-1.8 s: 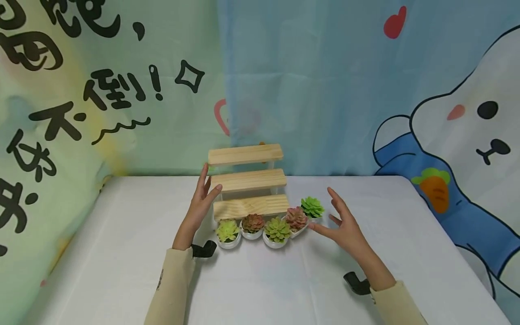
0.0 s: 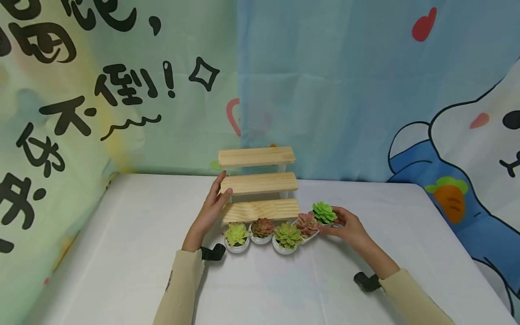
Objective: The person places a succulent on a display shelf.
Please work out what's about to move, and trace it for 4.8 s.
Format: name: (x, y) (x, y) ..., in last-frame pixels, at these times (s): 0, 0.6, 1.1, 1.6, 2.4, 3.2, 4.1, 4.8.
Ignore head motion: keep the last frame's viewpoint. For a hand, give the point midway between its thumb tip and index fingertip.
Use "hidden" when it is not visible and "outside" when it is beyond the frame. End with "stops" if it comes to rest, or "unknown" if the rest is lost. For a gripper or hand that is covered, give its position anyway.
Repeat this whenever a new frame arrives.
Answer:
bright green succulent in round white pot: (323, 216) (330, 205) (328, 191) (314, 182) (299, 164) (274, 147) (245, 143) (243, 143)
right hand: (336, 214) (341, 202) (338, 188) (327, 180) (314, 163) (291, 149) (263, 144) (264, 145)

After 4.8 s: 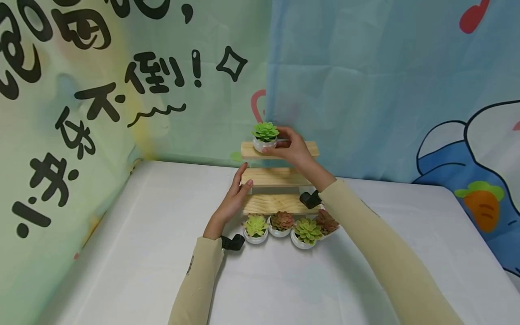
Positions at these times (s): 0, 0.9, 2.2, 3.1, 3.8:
right hand: (286, 140) (318, 153) (357, 212) (344, 219) (339, 220)

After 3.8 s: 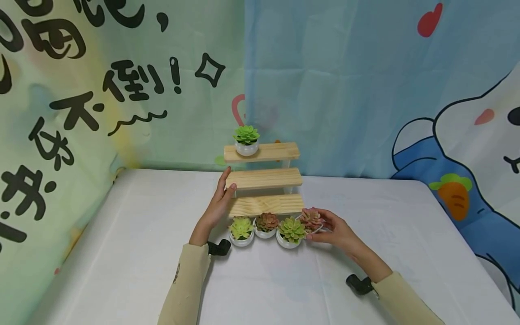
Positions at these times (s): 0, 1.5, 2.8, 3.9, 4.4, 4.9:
pink succulent in square white pot: (310, 222) (324, 217) (310, 176) (292, 145) (283, 137) (281, 138)
right hand: (322, 217) (334, 211) (323, 173) (305, 144) (294, 137) (293, 138)

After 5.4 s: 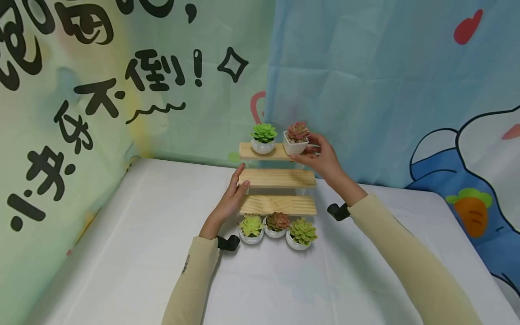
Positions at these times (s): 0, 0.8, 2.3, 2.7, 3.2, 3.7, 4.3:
olive green succulent in round white pot: (301, 235) (301, 235) (302, 234) (302, 235) (305, 236) (317, 229) (318, 209)
right hand: (315, 144) (332, 178) (315, 228) (314, 230) (315, 231) (328, 224) (330, 204)

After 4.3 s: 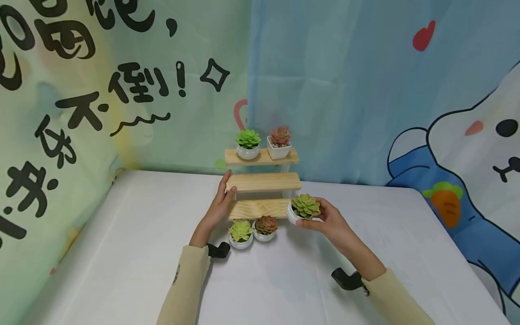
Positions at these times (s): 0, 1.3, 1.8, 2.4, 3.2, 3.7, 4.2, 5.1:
olive green succulent in round white pot: (304, 209) (268, 172) (264, 171) stops
right hand: (315, 204) (281, 171) (280, 172) (288, 175) (297, 206) (293, 225) (288, 223) (281, 224)

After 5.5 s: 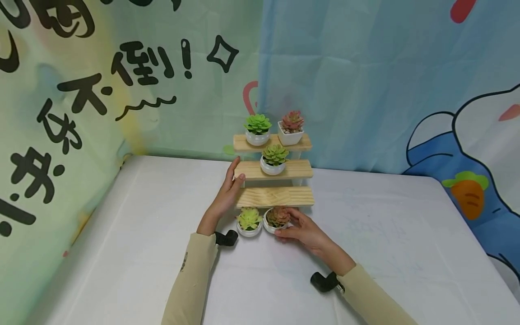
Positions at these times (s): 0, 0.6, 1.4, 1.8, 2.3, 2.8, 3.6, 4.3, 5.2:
reddish brown succulent in round white pot: (277, 219) (282, 226) (300, 199) (305, 179) (302, 163) stops
right hand: (292, 216) (297, 221) (316, 196) (321, 178) (317, 163) (315, 160) (319, 169) (297, 204) (270, 216)

